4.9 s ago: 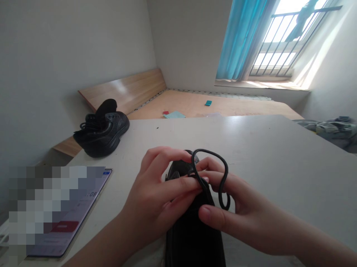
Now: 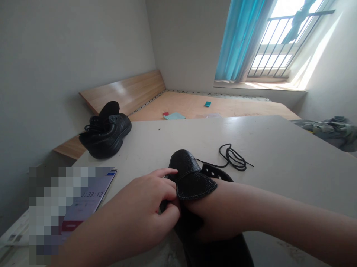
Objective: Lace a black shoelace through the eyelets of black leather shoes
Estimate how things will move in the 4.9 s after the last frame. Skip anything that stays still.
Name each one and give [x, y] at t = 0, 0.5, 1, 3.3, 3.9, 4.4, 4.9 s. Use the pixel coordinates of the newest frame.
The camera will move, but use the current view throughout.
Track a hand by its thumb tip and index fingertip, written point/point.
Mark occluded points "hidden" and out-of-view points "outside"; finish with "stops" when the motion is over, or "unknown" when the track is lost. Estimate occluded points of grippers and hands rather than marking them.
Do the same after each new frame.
black leather shoe: [201, 208] [200, 209] [203, 215] [198, 227] [205, 227] [205, 226] [206, 221]
black insole: hidden hidden hidden [200, 199] [209, 212] [210, 208] [210, 208]
left hand: [171, 206]/[176, 228] [170, 205]/[176, 226] [174, 206]/[192, 223] [193, 232]/[192, 234] [198, 207]/[199, 218] [202, 210]/[206, 213] [205, 228]/[212, 228]
right hand: [192, 235]/[173, 211] [198, 226]/[184, 214] [207, 189]/[206, 193] [226, 221]/[193, 192] [230, 255]/[211, 235] [248, 198]/[234, 169] [223, 168]/[227, 174]

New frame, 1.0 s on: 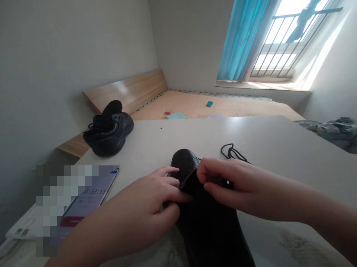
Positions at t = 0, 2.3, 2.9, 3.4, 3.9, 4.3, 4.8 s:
black leather shoe: [204, 214] [200, 225] [206, 225] [207, 224] [208, 219] [205, 223] [202, 227]
black shoelace: [234, 154] [234, 154] [234, 154] [234, 154] [229, 157] [263, 158] hidden
black insole: hidden [202, 197] [211, 210] [211, 207] stops
left hand: [176, 204]/[194, 221] [195, 230]/[193, 232] [199, 206]/[200, 216] [203, 209]/[208, 212] [206, 226]/[213, 227] [188, 186]/[203, 189] [182, 173]/[199, 161]
right hand: [209, 188]/[208, 192] [228, 220]/[195, 190] [231, 253]/[212, 233] [250, 197]/[236, 169] [224, 167]/[229, 174] [246, 144]/[265, 159] unknown

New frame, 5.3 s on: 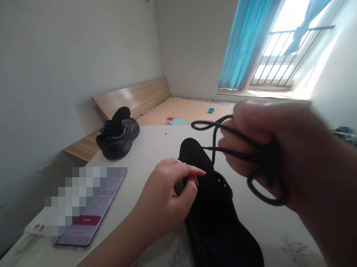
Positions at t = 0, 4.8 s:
black shoelace: [248, 152] [206, 202]
right hand: [227, 112]/[257, 151] [212, 184]/[204, 159]

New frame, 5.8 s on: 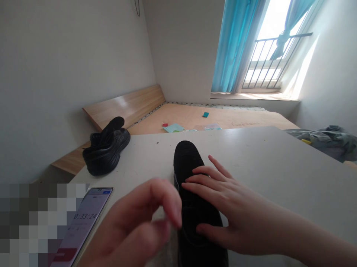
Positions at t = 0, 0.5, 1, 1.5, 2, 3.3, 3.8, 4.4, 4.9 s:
black shoelace: [195, 227] [197, 214] [229, 146] [237, 174] hidden [242, 169] stops
black insole: [195, 200] [195, 200] [197, 201] [197, 203] [198, 194] [226, 192] [207, 186] [210, 185] [199, 184]
right hand: [197, 229]/[182, 188] [196, 202]/[191, 206] [220, 144]/[223, 149] [237, 172]/[239, 170] [202, 170]/[194, 170] [204, 158]/[198, 159] [197, 190]/[190, 157] [213, 203]/[192, 151] [199, 200]/[199, 168]

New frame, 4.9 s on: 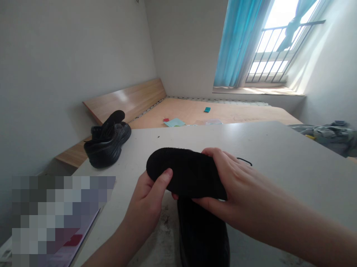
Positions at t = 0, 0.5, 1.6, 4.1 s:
black leather shoe: [201, 220] [201, 220] [201, 220] [221, 230]
black insole: [200, 176] [193, 175] [190, 197] [233, 223]
left hand: [171, 168]/[170, 184] [174, 176]/[171, 150] [177, 167]/[175, 154] [188, 181]/[194, 183]
right hand: [199, 192]/[200, 160] [193, 194]/[199, 165] [194, 221]/[200, 209] [269, 233]/[281, 253]

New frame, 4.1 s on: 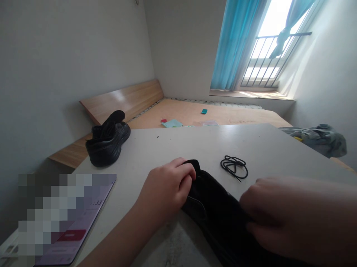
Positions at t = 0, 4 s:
black leather shoe: [219, 215] [223, 230]
left hand: [189, 176]/[194, 178] [185, 204]/[196, 181]

